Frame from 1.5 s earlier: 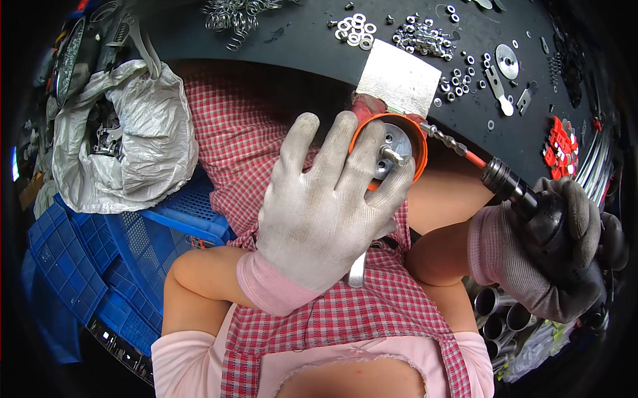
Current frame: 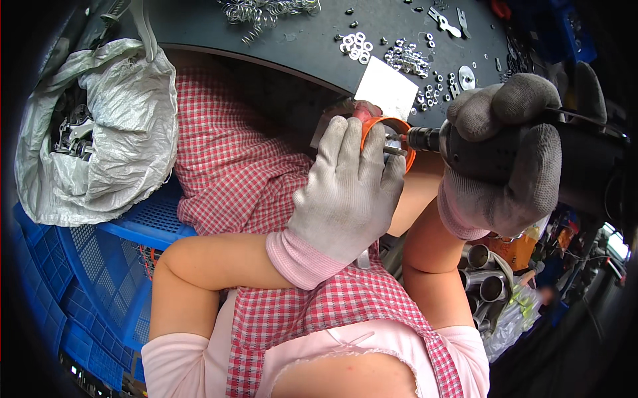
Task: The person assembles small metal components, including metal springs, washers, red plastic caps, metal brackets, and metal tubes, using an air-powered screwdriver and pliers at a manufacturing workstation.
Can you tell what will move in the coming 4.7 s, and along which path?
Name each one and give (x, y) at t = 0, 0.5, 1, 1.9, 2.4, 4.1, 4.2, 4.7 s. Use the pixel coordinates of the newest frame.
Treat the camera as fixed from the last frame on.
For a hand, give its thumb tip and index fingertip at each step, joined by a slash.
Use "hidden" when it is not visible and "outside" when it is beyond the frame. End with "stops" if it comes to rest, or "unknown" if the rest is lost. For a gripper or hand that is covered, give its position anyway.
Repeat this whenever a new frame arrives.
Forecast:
black air-powered screwdriver: (528, 159) (565, 239) (531, 227) (559, 274) (549, 257) (572, 205) (540, 151) (499, 108)
caulking gun frame with orange collar and rod: (387, 147) (379, 144) (357, 137) (357, 137) (357, 137) (378, 144) (374, 144) (388, 150)
left hand: (382, 172)/(387, 154) (378, 177)/(395, 155) (372, 35)/(374, 32) (470, 233)/(435, 161) (447, 173)/(433, 146) (388, 172)/(387, 102) (385, 175)/(383, 99) (355, 57)/(361, 45)
right hand: (541, 171)/(519, 73) (582, 257)/(594, 175) (523, 214)/(542, 186) (588, 291)/(590, 281) (578, 284)/(585, 267) (570, 193)/(576, 154) (517, 126)/(526, 126) (480, 107)/(501, 113)

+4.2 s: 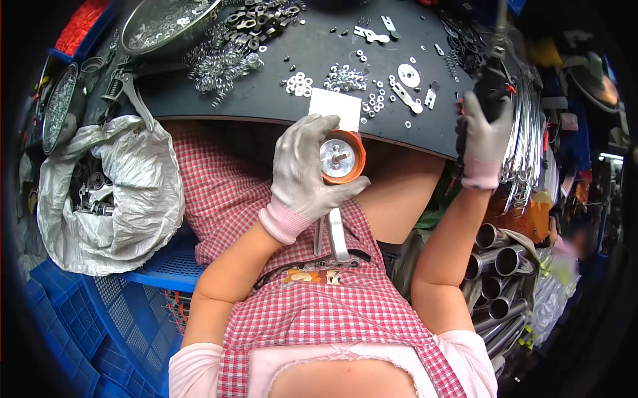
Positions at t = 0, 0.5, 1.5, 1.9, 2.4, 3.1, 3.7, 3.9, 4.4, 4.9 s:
black air-powered screwdriver: (484, 104) (448, 89) (448, 105) stops
caulking gun frame with orange collar and rod: (339, 158) (343, 156) (343, 156) (343, 156) (343, 156) (347, 181) stops
red plastic piston cap: outside outside outside (477, 54) (429, 130) (362, 152) (353, 153) (351, 152) (341, 151) (342, 154)
left hand: (359, 182)/(331, 118) (304, 93)/(306, 81) (308, 87)/(304, 81) (307, 78)/(301, 73) (346, 144)/(334, 136) (356, 169)/(355, 135) (359, 179)/(351, 128) (359, 180)/(348, 122) (369, 190)/(338, 115) (373, 187)/(344, 119)
right hand: (467, 96)/(478, 93) (437, 96)/(461, 94) outside (485, 66)/(483, 55) (437, 142)/(433, 123) (384, 143)/(398, 106) (401, 107)/(399, 95) (403, 98)/(407, 95) (378, 167)/(367, 155) (377, 178)/(369, 156)

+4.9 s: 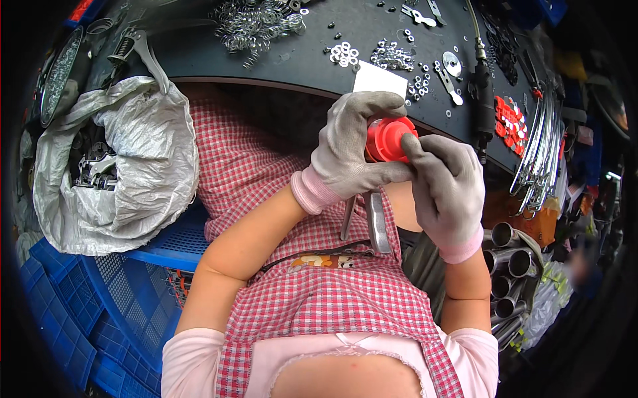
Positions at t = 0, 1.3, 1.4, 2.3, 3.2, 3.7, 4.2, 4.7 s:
caulking gun frame with orange collar and rod: (382, 164) (406, 147) (398, 126) outside (610, 255) hidden (585, 115) (443, 93)
red plastic piston cap: (393, 139) (410, 134) (401, 118) hidden hidden hidden hidden hidden
left hand: (409, 176)/(388, 100) (418, 149)/(379, 80) (412, 131)/(371, 64) (371, 256)/(374, 230) (424, 258)/(388, 237) (486, 241)/(472, 234) (518, 177)/(498, 182) (431, 151)/(398, 157)
right hand: (416, 168)/(413, 144) (394, 155)/(400, 117) (386, 135)/(397, 107) outside (614, 242)/(618, 220) unknown

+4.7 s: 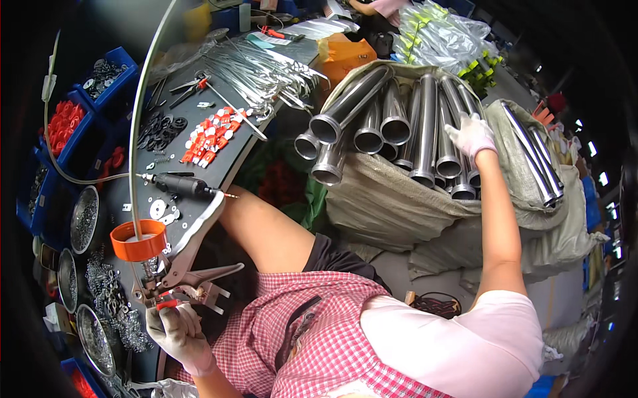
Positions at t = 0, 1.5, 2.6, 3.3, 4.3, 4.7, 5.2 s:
caulking gun frame with orange collar and rod: (150, 264) (138, 324) hidden outside outside stops
shiny metal tube: (461, 134) (124, 208) hidden (245, 307) (247, 332) (226, 350) (217, 362)
orange end cap: hidden hidden hidden (257, 199) (274, 250) (264, 236) (246, 245)
left hand: (158, 305)/(170, 314) (144, 357)/(153, 355) unknown
right hand: (446, 127)/(461, 112) (126, 267)/(111, 289) (292, 195)/(292, 193) (270, 178)/(242, 194) (290, 244)/(244, 226) (271, 235)/(236, 216) (228, 238)/(218, 233)

